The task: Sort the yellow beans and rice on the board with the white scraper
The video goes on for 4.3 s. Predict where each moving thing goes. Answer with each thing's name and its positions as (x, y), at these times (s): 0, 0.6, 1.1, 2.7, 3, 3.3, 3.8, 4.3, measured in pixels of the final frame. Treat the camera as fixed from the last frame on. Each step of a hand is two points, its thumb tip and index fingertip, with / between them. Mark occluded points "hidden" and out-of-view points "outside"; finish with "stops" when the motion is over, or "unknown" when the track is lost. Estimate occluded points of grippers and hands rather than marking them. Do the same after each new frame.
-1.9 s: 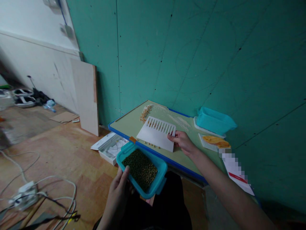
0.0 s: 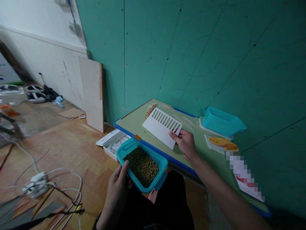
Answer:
white slotted scraper: (163, 128) (159, 131) (151, 147) (168, 138) (171, 136) (173, 135) (179, 121) (181, 115)
blue container of green and yellow beans: (142, 165) (133, 159) (137, 161) (140, 163) stops
left hand: (130, 161)/(129, 169) (123, 157)/(122, 166) (127, 160)/(124, 170) (134, 166)/(133, 166) (131, 164)/(131, 167) (130, 164)/(130, 167) (134, 166)/(132, 168) (132, 166)/(130, 171)
right hand: (168, 132)/(168, 133) (165, 135)/(165, 136) (167, 157)/(159, 151) (186, 153)/(177, 147) (188, 151)/(180, 144) (190, 149)/(182, 143) (189, 131)/(187, 131) (189, 124)/(188, 123)

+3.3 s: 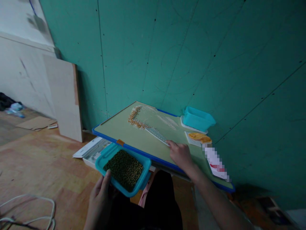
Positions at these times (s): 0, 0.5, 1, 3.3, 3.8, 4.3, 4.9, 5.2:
white slotted scraper: (157, 135) (162, 121) (164, 116) (143, 125) (142, 127) (141, 128) (139, 132) (139, 145)
left hand: (112, 172)/(113, 175) (117, 173)/(115, 176) (114, 174)/(113, 179) (117, 171)/(115, 180) (116, 171)/(114, 181) (118, 173)/(113, 180) (113, 172)/(114, 176) (115, 167)/(116, 170)
right hand: (172, 146)/(166, 142) (171, 130)/(169, 130) (171, 123)/(170, 122) (150, 128)/(150, 126) (149, 130)/(150, 128) (148, 130)/(148, 129) (148, 136)/(147, 133) (149, 149)/(145, 148)

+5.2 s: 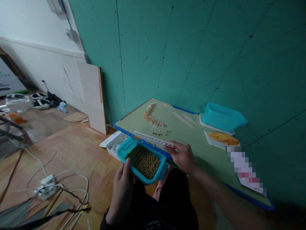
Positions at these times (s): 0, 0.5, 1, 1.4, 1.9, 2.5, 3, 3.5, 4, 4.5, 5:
white slotted scraper: (154, 141) (166, 124) (161, 126) (160, 127) (157, 132) (159, 145) (186, 126) (183, 134) (179, 151) (177, 134) (174, 138)
blue container of green and yellow beans: (142, 160) (143, 159) (143, 161) (143, 162) (143, 162) (152, 165) stops
left hand: (133, 159)/(134, 162) (135, 159)/(134, 166) (134, 162)/(135, 167) (133, 162)/(135, 167) (134, 162)/(135, 167) (144, 163)/(145, 167) (141, 164)/(142, 167) (140, 165)/(140, 168) (139, 163)/(140, 165) stops
right hand: (164, 146)/(161, 144) (175, 129)/(174, 129) (169, 130)/(168, 130) (168, 131)/(167, 131) (167, 138)/(166, 137) (171, 152)/(167, 149) (192, 132)/(192, 133) (192, 139)/(192, 141) (191, 160)/(187, 159) (185, 140)/(184, 139) (183, 144)/(181, 143)

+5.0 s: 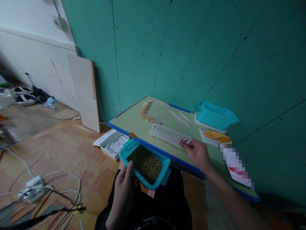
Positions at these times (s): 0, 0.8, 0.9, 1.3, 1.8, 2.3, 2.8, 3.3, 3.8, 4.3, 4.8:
white slotted scraper: (170, 136) (172, 134) (172, 136) (170, 139) (169, 147) (166, 147) (140, 141) (144, 134) (157, 135) (168, 133) (175, 121)
left hand: (134, 162)/(135, 163) (133, 162)/(135, 164) (133, 162)/(135, 165) (133, 162)/(135, 167) (133, 162)/(135, 165) (133, 161)/(134, 167) (134, 163)/(135, 165) (136, 165)/(135, 168) (134, 164)/(134, 165) (134, 165)/(132, 173) (134, 166)/(132, 174)
right hand: (179, 142)/(177, 141) (181, 141)/(180, 140) (181, 141)/(179, 141) (179, 145)/(177, 144) (180, 152)/(177, 151) (177, 151)/(174, 150) (158, 152)/(148, 146) (153, 147)/(150, 140) (174, 149)/(165, 142) (186, 145)/(176, 138) (185, 130)/(182, 128)

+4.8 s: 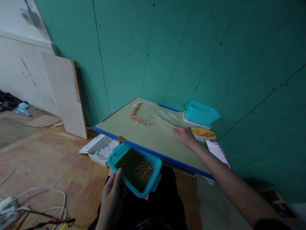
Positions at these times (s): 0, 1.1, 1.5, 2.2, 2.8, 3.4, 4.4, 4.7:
white slotted scraper: (165, 121) (158, 119) (152, 114) (153, 113) (160, 111) (150, 109) (165, 109) (171, 107)
right hand: (175, 129)/(172, 127) (164, 124)/(163, 123) (158, 119)/(157, 119) (158, 117)/(158, 117) (163, 116)/(161, 113) (153, 113)/(152, 114) (160, 114)/(162, 110) (172, 111)/(172, 109)

